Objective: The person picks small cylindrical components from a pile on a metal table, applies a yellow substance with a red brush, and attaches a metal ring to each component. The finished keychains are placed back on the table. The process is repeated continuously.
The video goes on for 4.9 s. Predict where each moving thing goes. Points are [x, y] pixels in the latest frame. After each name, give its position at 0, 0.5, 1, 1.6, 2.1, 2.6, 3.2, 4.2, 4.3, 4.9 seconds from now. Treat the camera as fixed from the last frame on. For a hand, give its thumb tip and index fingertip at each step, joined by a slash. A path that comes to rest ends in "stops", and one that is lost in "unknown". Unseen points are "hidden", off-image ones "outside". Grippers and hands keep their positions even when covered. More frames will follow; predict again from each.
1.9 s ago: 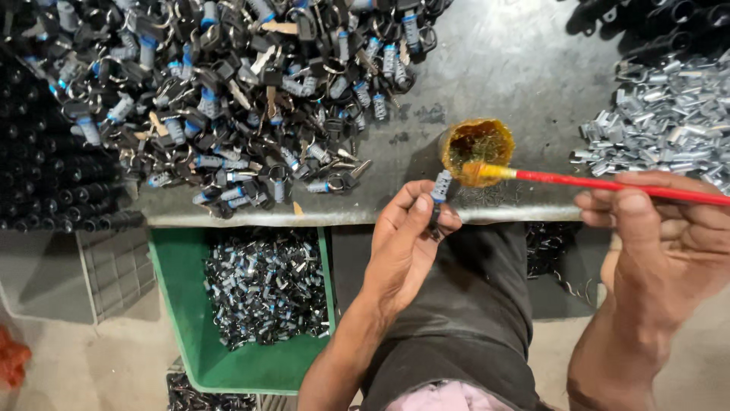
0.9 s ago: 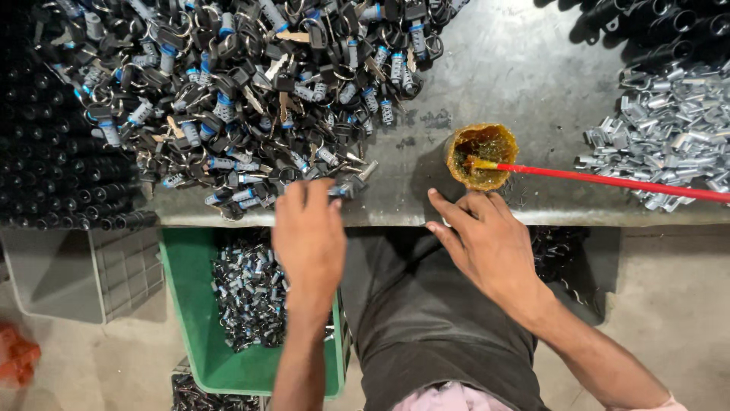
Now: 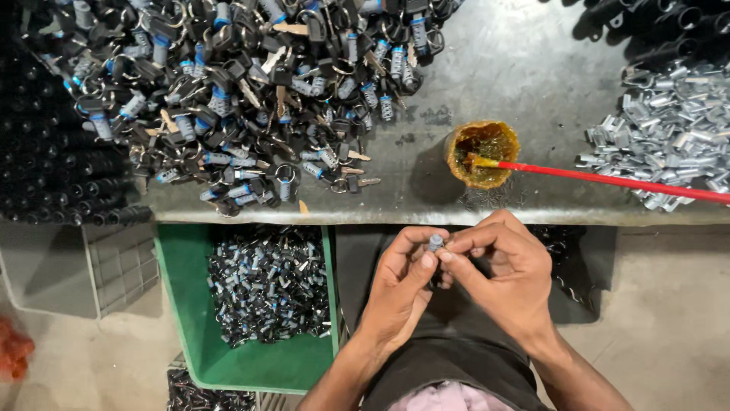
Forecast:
red paintbrush: [600, 179] [600, 179] [600, 179] [602, 182] [600, 181] [597, 165] stops
grey lock cylinder with keys: [436, 244] [440, 253] [448, 264] [445, 198] [427, 235] hidden hidden hidden hidden hidden
grey lock cylinder with keys: [315, 171] [315, 171] [315, 171] [315, 171] [315, 171] [315, 171] [336, 203] [428, 249] [426, 248] [438, 262]
left hand: [432, 255]/[441, 236] [431, 260]/[447, 241] [439, 272]/[455, 254] [430, 206]/[438, 200] [413, 237]/[433, 214] [310, 184]/[293, 195] [345, 207]/[341, 192] [421, 256]/[433, 240] [421, 255]/[433, 240] [426, 267]/[444, 251]
right hand: [447, 256]/[454, 250] [455, 265]/[462, 254] [483, 256]/[519, 209] [605, 172]/[606, 164] [567, 180]/[569, 173] [468, 218]/[467, 191] [448, 239]/[444, 226] [440, 260]/[448, 248] [443, 261]/[450, 250] [482, 254]/[513, 207]

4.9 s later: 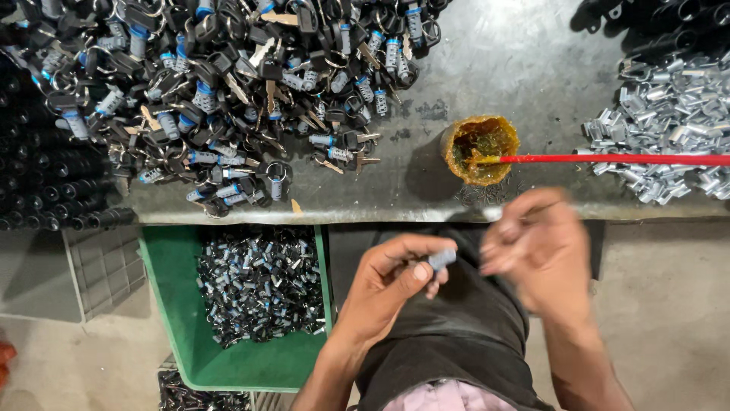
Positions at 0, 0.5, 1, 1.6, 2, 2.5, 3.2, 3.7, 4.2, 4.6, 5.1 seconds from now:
red paintbrush: [600, 159] [603, 165] [602, 185] [606, 163] stops
grey lock cylinder with keys: [440, 260] [446, 188] [415, 299] hidden hidden hidden hidden hidden hidden hidden hidden
grey lock cylinder with keys: [341, 154] [341, 154] [341, 154] [338, 194] [323, 205] [384, 234] [413, 282] [419, 281] [444, 291] [454, 264] [458, 277]
black-headed key: hidden hidden hidden [385, 159] [385, 159] [385, 159] [437, 247] hidden hidden hidden hidden
left hand: [427, 266]/[444, 249] [429, 199]/[437, 191] [408, 302]/[412, 289] [343, 199]/[333, 185] [316, 208]/[339, 201] [386, 238]/[395, 218] [422, 290]/[421, 258] [414, 289]/[417, 269] [441, 304]/[443, 271] [444, 276]/[452, 252] [439, 279]/[456, 263]
right hand: [485, 251]/[516, 203] [604, 146]/[599, 143] [617, 166]/[616, 166] [494, 235]/[489, 217] [463, 232]/[461, 204] [455, 238]/[455, 227] [470, 246]/[462, 248] outside unknown

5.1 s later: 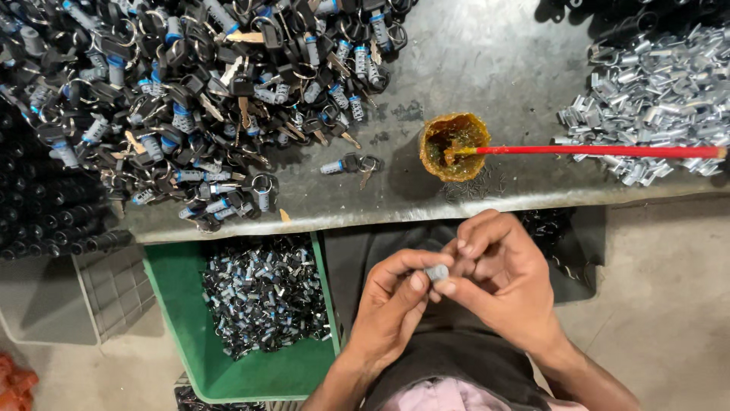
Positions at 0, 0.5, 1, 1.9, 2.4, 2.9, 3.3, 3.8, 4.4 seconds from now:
red paintbrush: [586, 150] [572, 158] [582, 185] [561, 176] [561, 176] [561, 176] [561, 176] [577, 178] [552, 171]
grey lock cylinder with keys: [436, 274] [416, 230] [423, 202] hidden hidden hidden hidden hidden hidden
grey lock cylinder with keys: [334, 168] [334, 168] [334, 168] [336, 176] [398, 238] [419, 243] [416, 248] [415, 180] hidden
left hand: [421, 277]/[438, 260] [407, 242]/[409, 226] [404, 216]/[416, 203] [331, 188]/[321, 170] [387, 242]/[406, 229] [413, 260]/[419, 235] [405, 260]/[414, 239] [398, 192]/[411, 182] [306, 297]/[305, 284]
right hand: [455, 281]/[476, 249] [539, 148]/[550, 137] [587, 169]/[584, 174] [442, 232]/[429, 202] [443, 249]/[444, 242] [433, 252]/[438, 241] [479, 235]/[509, 189] [591, 169]/[585, 169] [470, 225]/[465, 202]

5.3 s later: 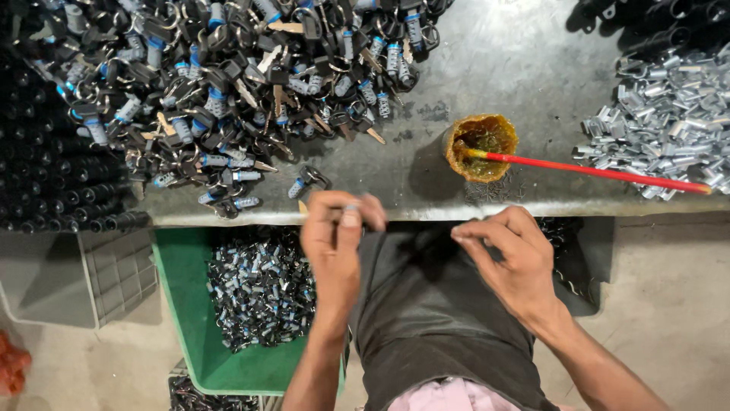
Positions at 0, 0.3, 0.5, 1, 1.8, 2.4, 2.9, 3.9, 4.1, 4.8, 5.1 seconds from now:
red paintbrush: [584, 170] [584, 170] [584, 170] [584, 170] [584, 170] [583, 173] [608, 192] [597, 156] stops
grey lock cylinder with keys: [351, 212] [428, 240] [419, 239] [415, 256] [428, 244] [427, 215] [441, 189] hidden hidden hidden hidden
grey lock cylinder with keys: [299, 186] [299, 186] [299, 186] [299, 186] [299, 186] [299, 186] [299, 186] [310, 187] [292, 220] [437, 234] [446, 241]
left hand: [367, 209]/[369, 205] [428, 245]/[445, 238] [416, 243]/[435, 235] [411, 257]/[414, 242] [413, 247]/[427, 239] [420, 228]/[420, 214] [422, 197]/[439, 189] [313, 195]/[302, 181] [293, 210]/[298, 212] [428, 248]/[438, 230] [430, 249]/[447, 235]
right hand: [463, 238]/[462, 229] [461, 245]/[475, 240] [454, 246]/[465, 240] [438, 260]/[451, 251] [442, 257]/[448, 245] [550, 180]/[576, 155] [606, 183]/[601, 184] [449, 219]/[466, 183] [439, 230]/[439, 199] [448, 247]/[453, 237] [454, 256]/[465, 241]

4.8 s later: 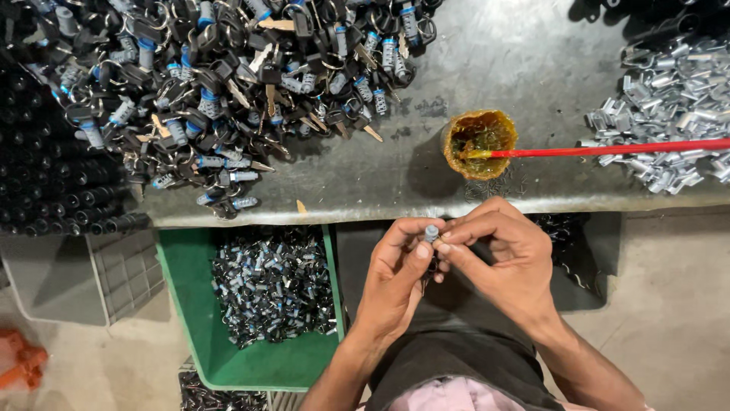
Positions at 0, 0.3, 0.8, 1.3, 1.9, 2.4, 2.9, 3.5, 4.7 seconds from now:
red paintbrush: [595, 151] [595, 151] [584, 164] [612, 179] [582, 179] stops
grey lock cylinder with keys: [431, 235] [439, 243] [435, 207] [437, 182] [370, 265] hidden hidden hidden hidden
left hand: [424, 248]/[435, 229] [427, 249]/[444, 234] [420, 214]/[426, 202] [416, 188]/[436, 182] [360, 260]/[380, 230] [398, 111]/[397, 74] [414, 127]/[409, 98] [396, 132]/[395, 95] [340, 50]/[342, 50]
right hand: [445, 246]/[450, 236] [451, 255]/[463, 240] [568, 165]/[586, 142] [635, 180]/[626, 179] [510, 198]/[510, 178] [453, 208]/[468, 181] [440, 231]/[440, 210] [445, 264]/[451, 254] [458, 276]/[464, 273]

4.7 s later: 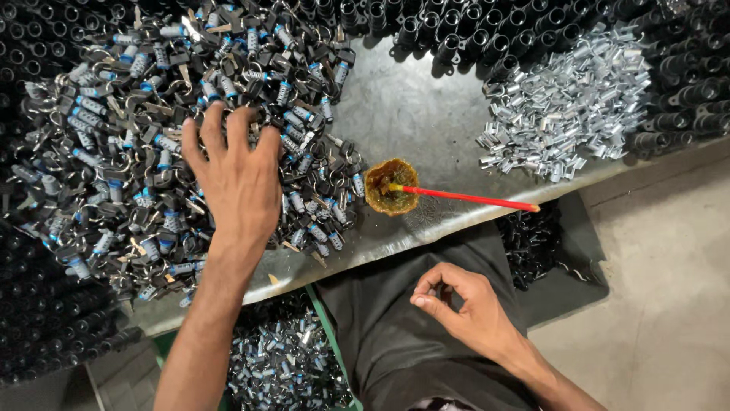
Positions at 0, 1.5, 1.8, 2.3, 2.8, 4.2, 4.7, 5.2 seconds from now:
red paintbrush: [463, 198] [463, 198] [463, 198] [463, 198] [463, 198] [489, 192] [460, 189] [460, 189]
grey lock cylinder with keys: hidden hidden hidden [410, 240] [389, 246] [364, 227] [288, 340] hidden
right hand: [417, 300]/[422, 295] [440, 284]/[429, 263] [447, 278]/[424, 248] [427, 253]/[432, 247] [402, 258]/[408, 244] [490, 185]/[488, 189] [415, 237]/[406, 215] [383, 254]/[372, 220]

